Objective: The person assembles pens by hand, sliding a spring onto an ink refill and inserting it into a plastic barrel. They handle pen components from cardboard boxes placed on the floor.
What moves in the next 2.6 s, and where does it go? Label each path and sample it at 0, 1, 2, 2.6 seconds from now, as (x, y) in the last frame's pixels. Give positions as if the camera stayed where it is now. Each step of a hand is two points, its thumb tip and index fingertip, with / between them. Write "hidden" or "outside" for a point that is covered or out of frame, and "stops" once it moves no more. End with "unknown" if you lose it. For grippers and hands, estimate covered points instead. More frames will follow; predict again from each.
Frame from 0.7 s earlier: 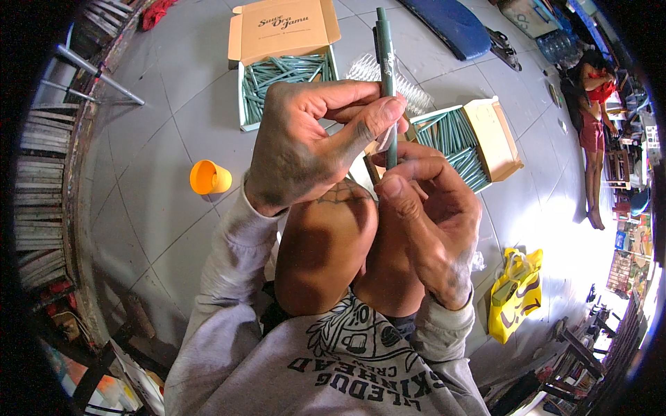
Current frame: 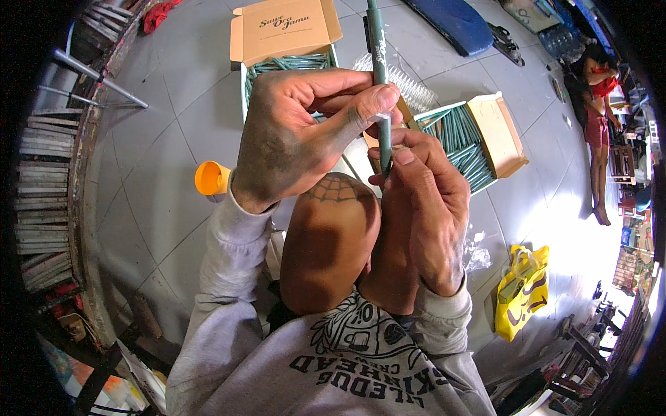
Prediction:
green pen: (381, 88) (386, 87) (395, 92) (405, 135)
clear plastic pen sleeve: (384, 146) (390, 142) (394, 151) (402, 178)
left hand: (400, 98)/(395, 97) (405, 93)/(402, 90) (409, 103)/(406, 103) (412, 123)/(412, 136)
right hand: (403, 156)/(384, 157) (391, 174)/(387, 195) (413, 163)/(417, 168) (416, 150)/(427, 129)

